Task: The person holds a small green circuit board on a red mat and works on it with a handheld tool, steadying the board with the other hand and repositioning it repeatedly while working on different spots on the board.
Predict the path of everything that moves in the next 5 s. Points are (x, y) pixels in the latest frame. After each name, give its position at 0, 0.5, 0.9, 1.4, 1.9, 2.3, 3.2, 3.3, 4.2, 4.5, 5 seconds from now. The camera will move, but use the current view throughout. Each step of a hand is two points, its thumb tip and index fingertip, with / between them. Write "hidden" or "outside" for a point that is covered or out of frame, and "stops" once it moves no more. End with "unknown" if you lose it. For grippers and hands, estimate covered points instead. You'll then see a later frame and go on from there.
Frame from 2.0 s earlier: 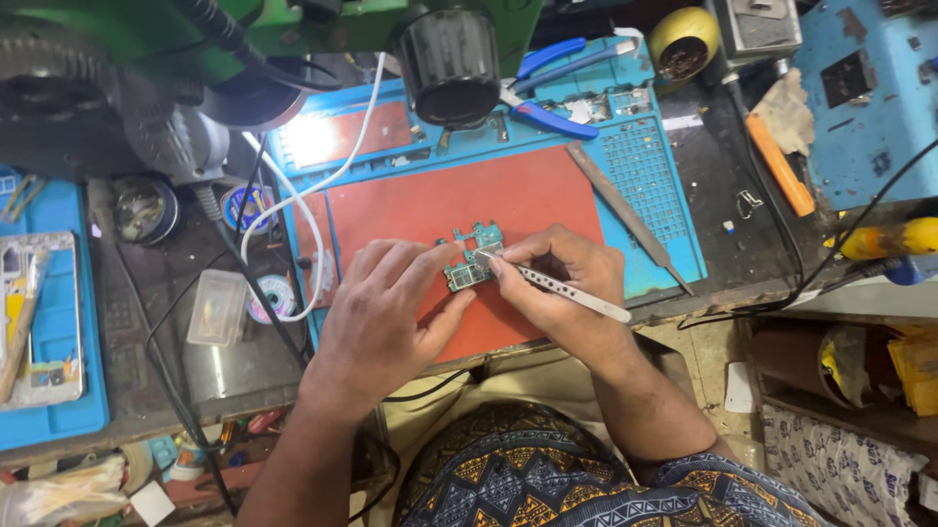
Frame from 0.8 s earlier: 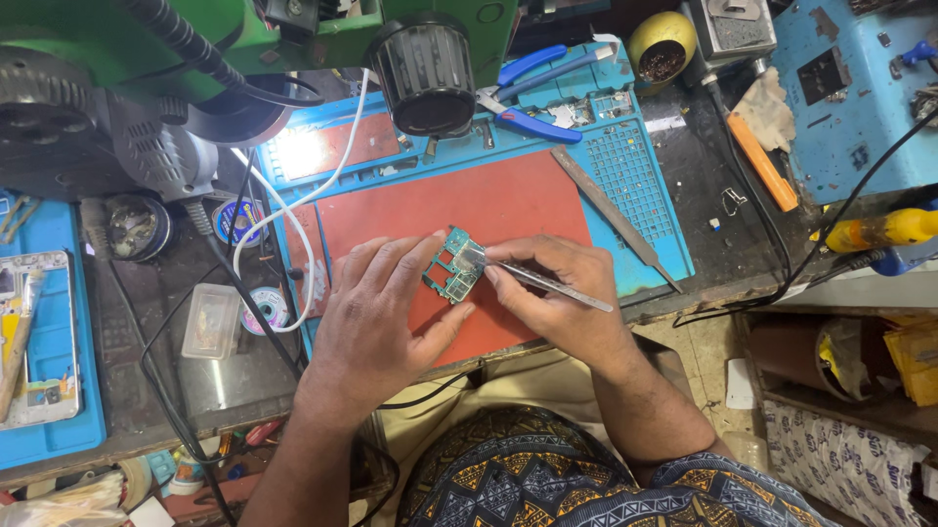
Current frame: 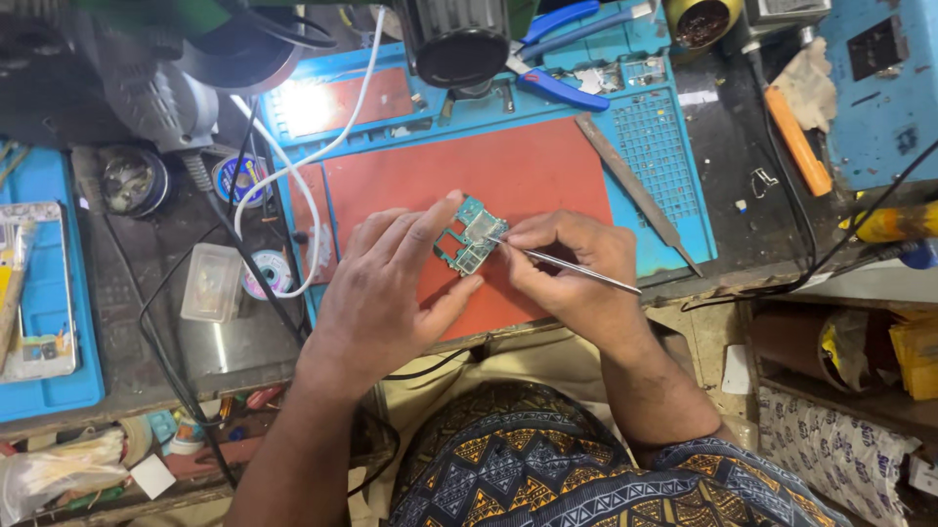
small green circuit board: (471, 236) (465, 243) (472, 238) (491, 231) (491, 238) (472, 249) (469, 257) (468, 256) (455, 246) (450, 248) (430, 255)
metal tweezers: (569, 265) (565, 264) (567, 269) (582, 258) (595, 247) (568, 270) (547, 289) (558, 274) (540, 268) (553, 254) (517, 275)
left hand: (471, 286)/(451, 192) (471, 294)/(441, 191) (475, 289)/(449, 188) (493, 284)/(469, 180) (490, 291)/(471, 186) (472, 299)/(451, 199) (470, 311)/(449, 208) (469, 310)/(448, 209) (457, 296)/(436, 200) (454, 298)/(432, 200) (436, 302)/(410, 209)
right hand: (509, 251)/(516, 239) (507, 250)/(512, 240) (507, 254)/(514, 241) (526, 244)/(528, 231) (528, 232)/(536, 224) (510, 259)/(516, 248) (499, 274)/(504, 258) (503, 259)/(506, 245) (492, 248)/(495, 232) (491, 243)/(495, 222) (468, 263)/(469, 237)

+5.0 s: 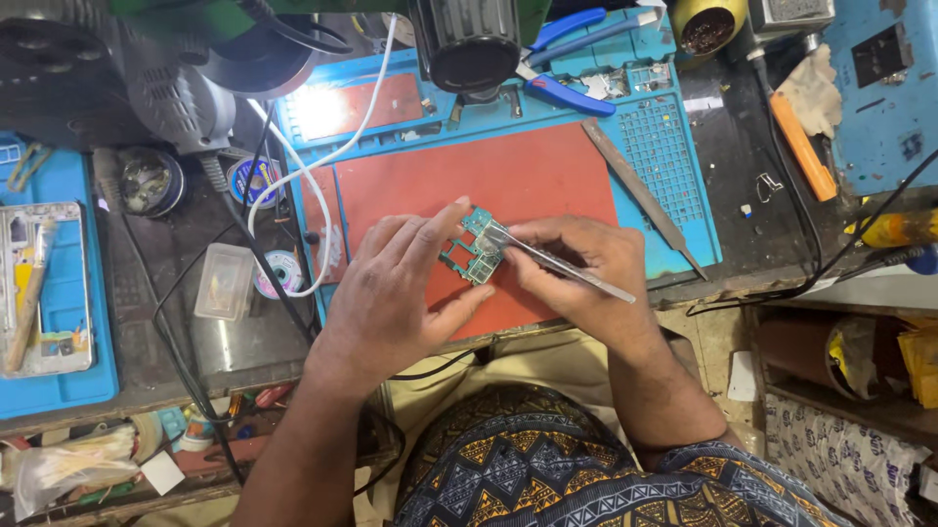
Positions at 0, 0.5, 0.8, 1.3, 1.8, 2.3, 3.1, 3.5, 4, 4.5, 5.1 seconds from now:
metal tweezers: (564, 268) (563, 264) (557, 277) (568, 264) (555, 276) (554, 269) (557, 271) (557, 266) (547, 268) (553, 261) (572, 244)
right hand: (513, 256)/(515, 228) (515, 252)/(520, 228) (512, 261)/(515, 237) (515, 257)/(518, 236) (510, 255)/(517, 245) (505, 255)/(513, 247) (513, 256)/(516, 246) (511, 251)/(518, 238) (505, 247)/(512, 240) (506, 249)/(515, 242) (517, 229)/(518, 218)

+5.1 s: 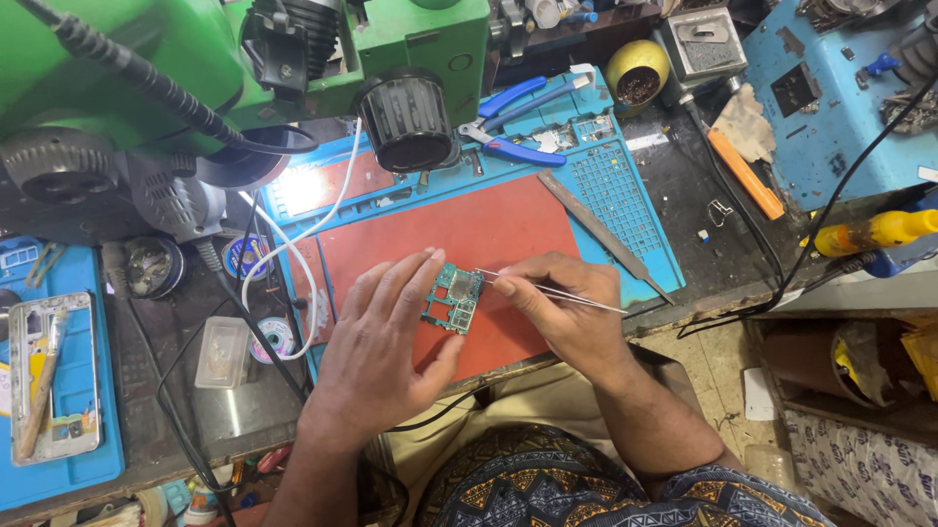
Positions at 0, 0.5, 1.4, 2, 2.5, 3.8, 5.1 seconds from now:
small green circuit board: (453, 297) (452, 298) (429, 298) (435, 291) (438, 286) (442, 283) (431, 286)
metal tweezers: (554, 291) (529, 302) (505, 325) (511, 312) (515, 296) (510, 300) (505, 307)
left hand: (457, 346)/(431, 252) (455, 340)/(420, 250) (446, 344)/(404, 257) (450, 340)/(410, 252) (451, 339)/(415, 250) (452, 334)/(434, 304) (445, 337)/(423, 310)
right hand: (501, 282)/(502, 271) (485, 294)/(485, 276) (459, 317)/(463, 305) (466, 301)/(469, 291) (467, 295)/(470, 283) (468, 294)/(471, 282) (458, 295)/(461, 284)

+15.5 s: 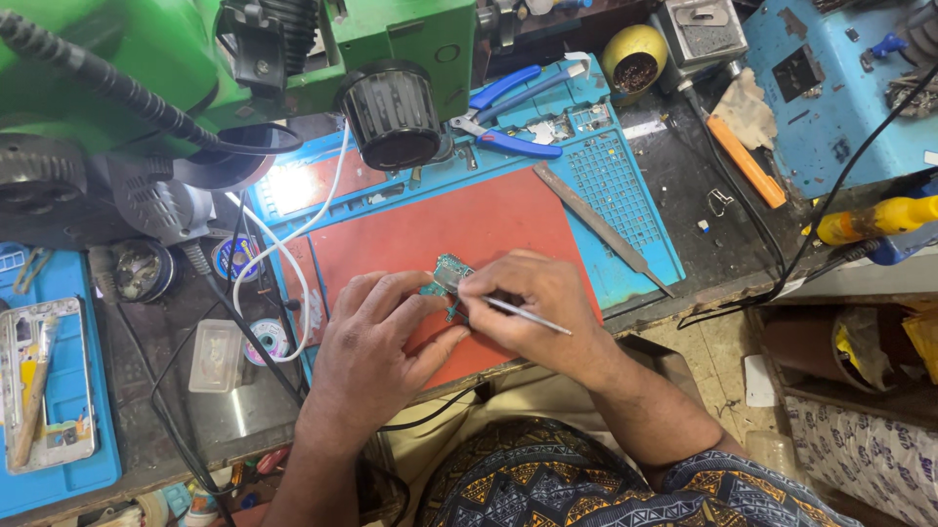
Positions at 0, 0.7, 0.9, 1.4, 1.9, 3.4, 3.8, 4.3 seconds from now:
small green circuit board: (448, 280) (449, 282) (448, 281) (449, 279) hidden (432, 310) (427, 317) (421, 309)
metal tweezers: (511, 307) (519, 305) (519, 309) (521, 312) (525, 307) (523, 318) (517, 321) (509, 326)
right hand: (471, 303)/(468, 285) (474, 299)/(476, 283) (475, 300)/(476, 283) (477, 299)/(479, 284) (480, 299)/(482, 286) (465, 313)/(469, 303) (463, 319)/(471, 309) (455, 323)/(462, 313)

